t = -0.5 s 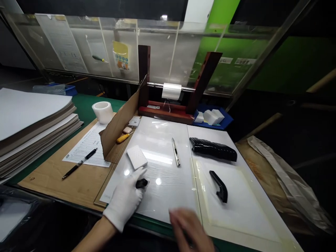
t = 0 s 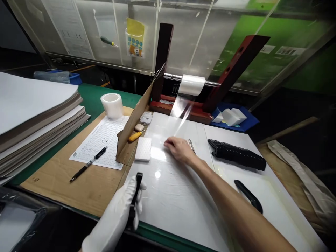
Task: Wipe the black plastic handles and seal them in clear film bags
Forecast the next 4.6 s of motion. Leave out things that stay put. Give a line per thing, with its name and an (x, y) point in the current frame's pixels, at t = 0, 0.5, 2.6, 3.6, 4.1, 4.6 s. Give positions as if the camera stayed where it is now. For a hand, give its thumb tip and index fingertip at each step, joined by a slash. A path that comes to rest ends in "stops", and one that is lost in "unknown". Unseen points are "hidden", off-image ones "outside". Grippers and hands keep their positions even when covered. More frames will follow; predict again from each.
black curved plastic handle: (135, 196) (172, 189) stops
black curved plastic handle: (250, 196) (250, 196) (152, 230) hidden hidden outside
white square sponge: (143, 149) (143, 149) (143, 149) (191, 249) (182, 244) (196, 223)
left hand: (135, 174)/(144, 189) (176, 175)/(172, 173) (148, 247)/(150, 250) (211, 247)/(215, 234) unknown
right hand: (163, 145)/(165, 145) outside (179, 228)/(168, 222) outside/(208, 250) outside outside/(189, 250)

